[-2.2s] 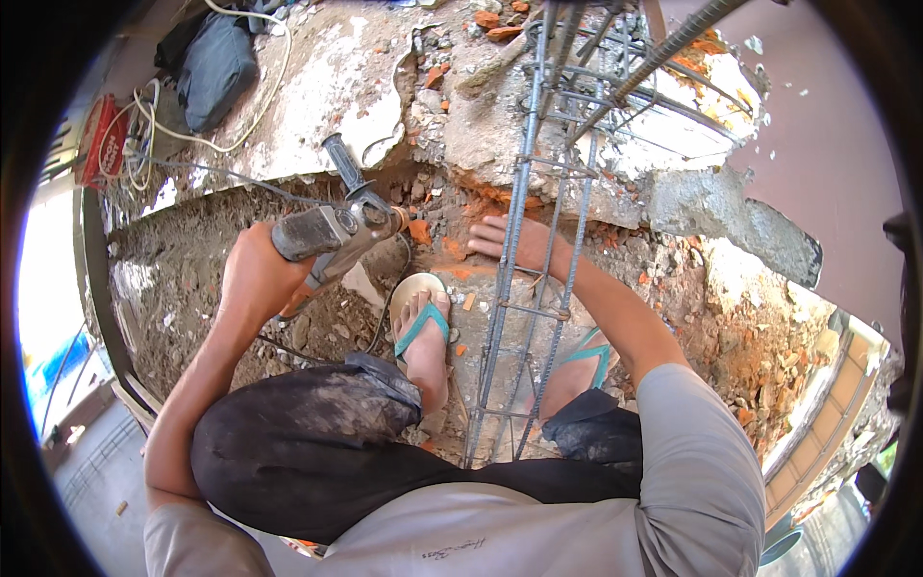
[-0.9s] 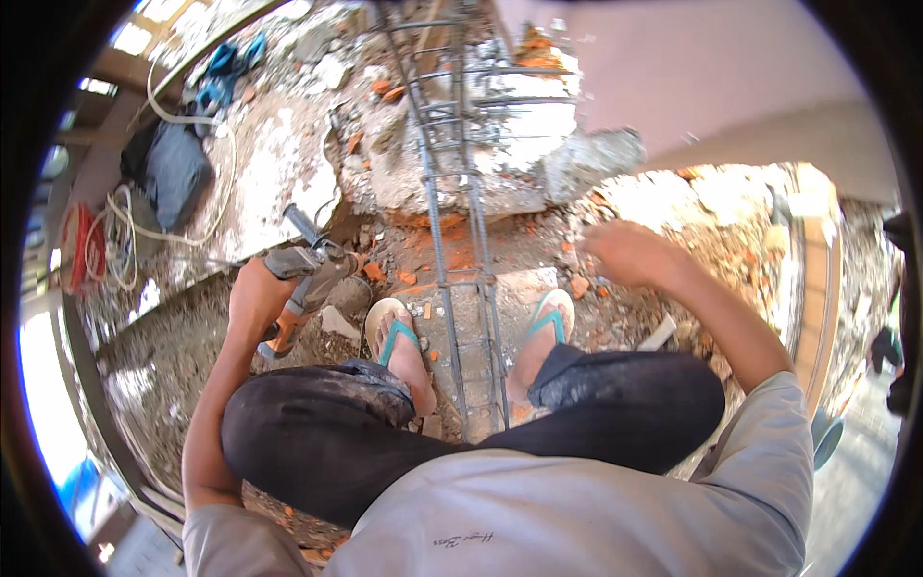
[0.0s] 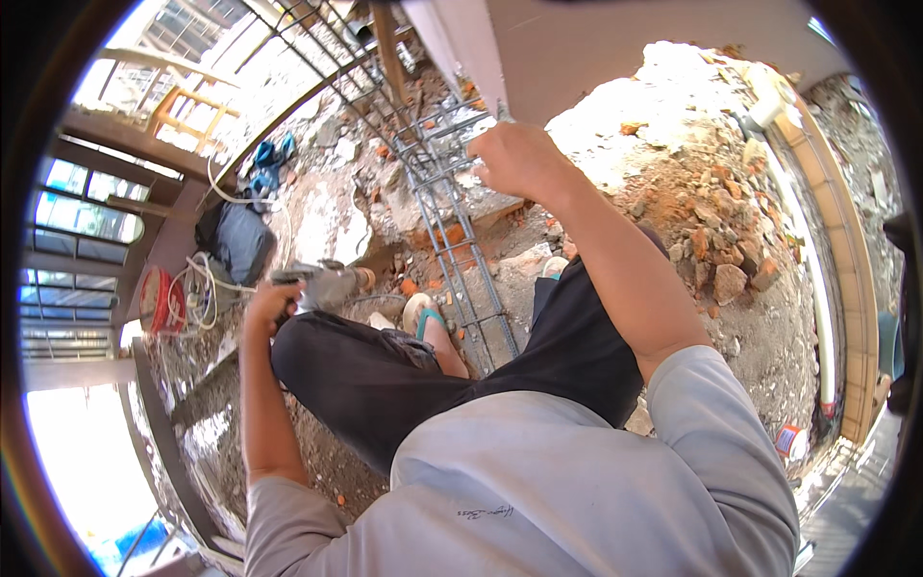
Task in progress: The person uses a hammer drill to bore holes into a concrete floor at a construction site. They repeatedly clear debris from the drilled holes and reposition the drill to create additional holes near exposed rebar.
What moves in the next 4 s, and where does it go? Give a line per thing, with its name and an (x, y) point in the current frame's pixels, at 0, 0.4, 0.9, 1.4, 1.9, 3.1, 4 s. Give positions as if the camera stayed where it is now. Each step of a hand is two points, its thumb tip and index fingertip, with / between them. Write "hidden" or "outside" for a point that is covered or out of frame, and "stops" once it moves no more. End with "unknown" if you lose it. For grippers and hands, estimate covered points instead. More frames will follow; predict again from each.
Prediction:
grey and orange hammer drill: (323, 288) (259, 260) (388, 298) (498, 252) (516, 221) (551, 198) (592, 195)
left hand: (300, 287)/(296, 294) (229, 267)/(230, 262) (334, 297)/(340, 283) (476, 184)/(502, 195) (540, 167)/(561, 186) (470, 200)/(451, 216) (551, 216)/(533, 212)
right hand: (482, 168)/(485, 159) (385, 172)/(404, 158) (392, 169)/(440, 196) (453, 187)/(477, 189) (541, 197)/(550, 186) (589, 155)/(599, 157) (639, 168)/(640, 162)

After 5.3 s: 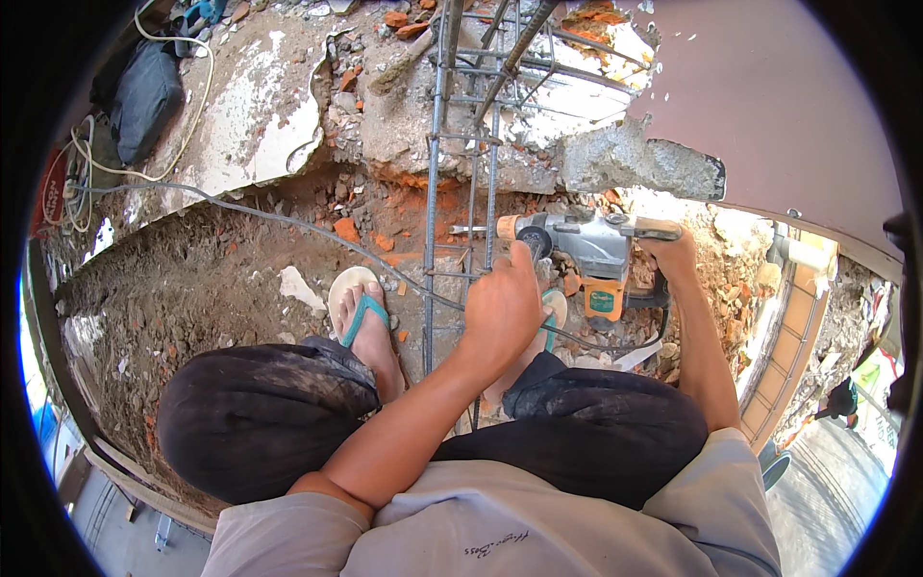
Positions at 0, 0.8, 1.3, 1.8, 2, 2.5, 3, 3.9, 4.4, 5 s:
left hand: (535, 285)/(516, 267) (537, 295)/(521, 274) (518, 284)/(512, 269) (526, 305)/(521, 294) (519, 291)/(512, 279) (525, 280)/(526, 256) (542, 294)/(536, 284) (520, 291)/(522, 284) (536, 281)/(541, 252) (519, 268)/(526, 248)
right hand: (641, 240)/(642, 235) (650, 240)/(651, 232) (627, 233)/(627, 227) (647, 247)/(647, 239) (643, 245)/(642, 240) (632, 249)/(632, 244) (658, 247)/(659, 240) (637, 255)/(638, 248) (658, 268)/(659, 259) (635, 258)/(636, 249)

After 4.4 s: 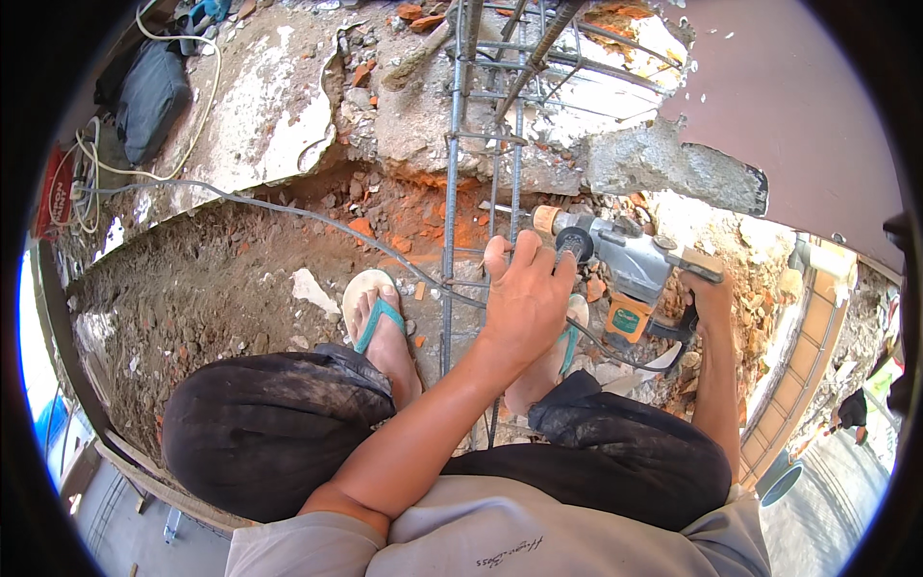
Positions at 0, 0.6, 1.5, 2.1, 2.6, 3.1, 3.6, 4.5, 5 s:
grey and orange hammer drill: (635, 267) (618, 260) (616, 256) (625, 260) (613, 267) (616, 260) (624, 266) (643, 280) (707, 342)
left hand: (560, 289)/(566, 258) (543, 275)/(551, 254) (549, 274)/(556, 266) (550, 277)/(561, 267) (546, 269)/(556, 260) (548, 275)/(557, 266) (554, 282)/(562, 276) (566, 300)/(577, 286) (589, 347)/(588, 306)
right hand: (684, 276)/(685, 266) (660, 264)/(661, 254) (660, 260)/(661, 251) (667, 266)/(670, 256) (660, 276)/(660, 265) (664, 266)/(666, 259) (672, 276)/(673, 265) (690, 288)/(690, 277) (753, 348)/(757, 340)

